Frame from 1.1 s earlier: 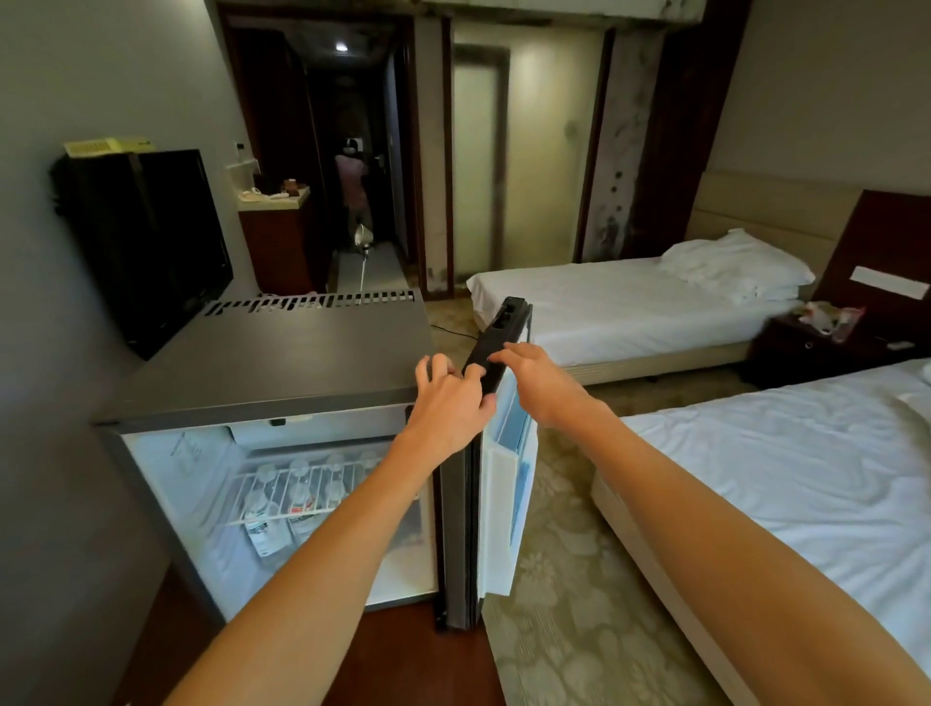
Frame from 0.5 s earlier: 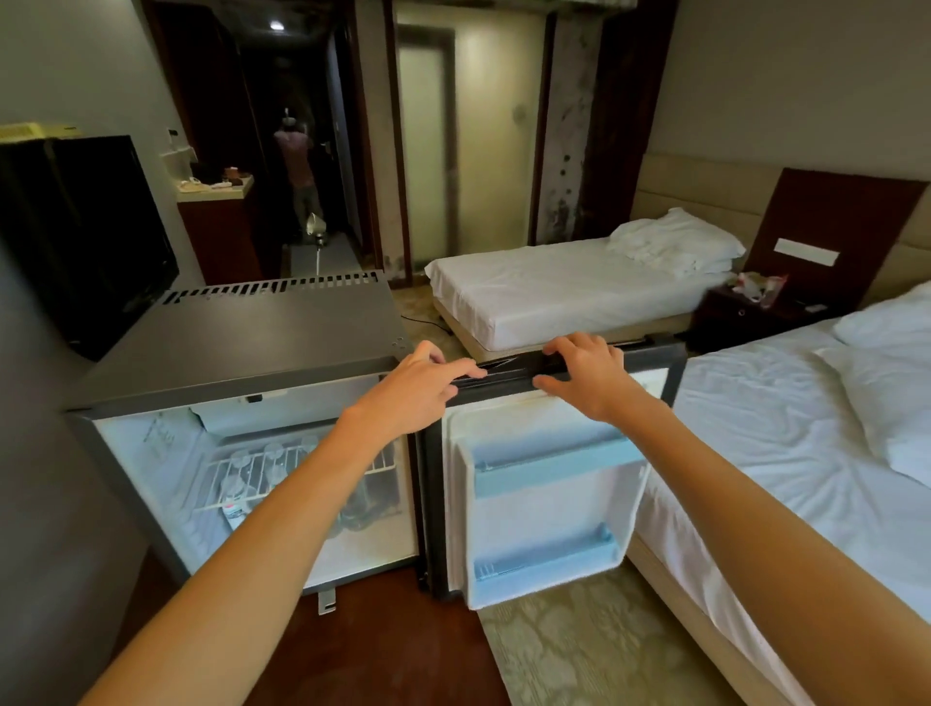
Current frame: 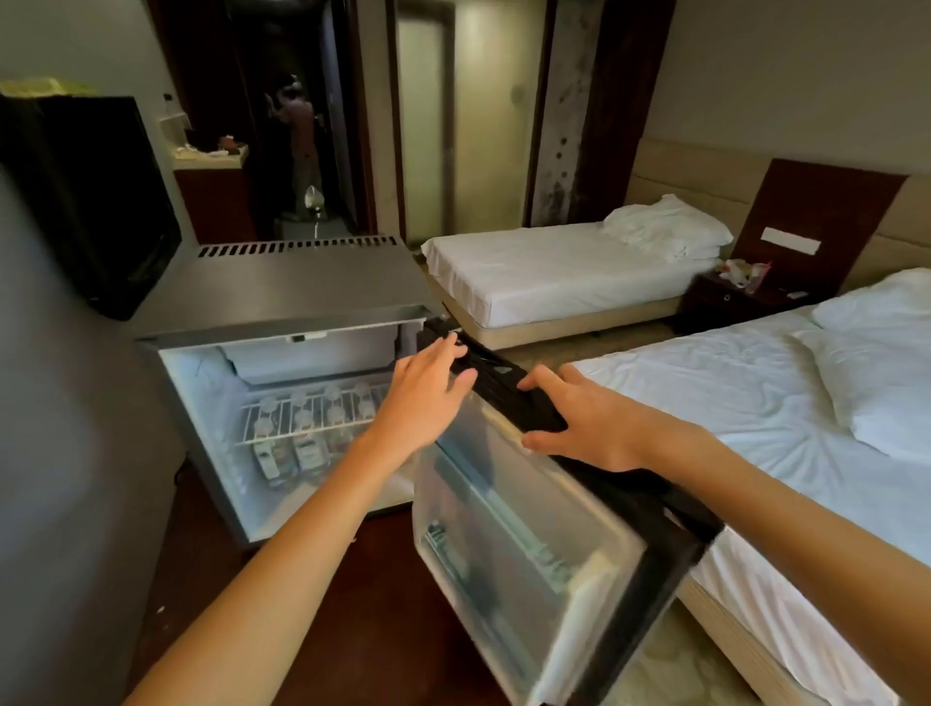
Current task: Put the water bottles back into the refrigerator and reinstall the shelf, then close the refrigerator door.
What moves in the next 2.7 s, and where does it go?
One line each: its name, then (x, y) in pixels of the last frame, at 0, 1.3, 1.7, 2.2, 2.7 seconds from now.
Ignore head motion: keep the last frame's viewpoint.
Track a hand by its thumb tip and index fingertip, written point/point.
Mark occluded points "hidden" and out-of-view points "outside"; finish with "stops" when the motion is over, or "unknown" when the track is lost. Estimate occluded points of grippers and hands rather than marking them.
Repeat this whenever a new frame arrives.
mini refrigerator door: (531, 524) (310, 430) (312, 429) (307, 431) (306, 438)
left hand: (468, 363)/(459, 330) (216, 364)/(205, 307) (219, 362)/(206, 310) (217, 368)/(205, 321) (229, 392)/(206, 332)
right hand: (517, 433)/(514, 383) (303, 345)/(303, 298) (303, 346)/(309, 304) (314, 346)/(309, 306) (346, 380)/(329, 319)

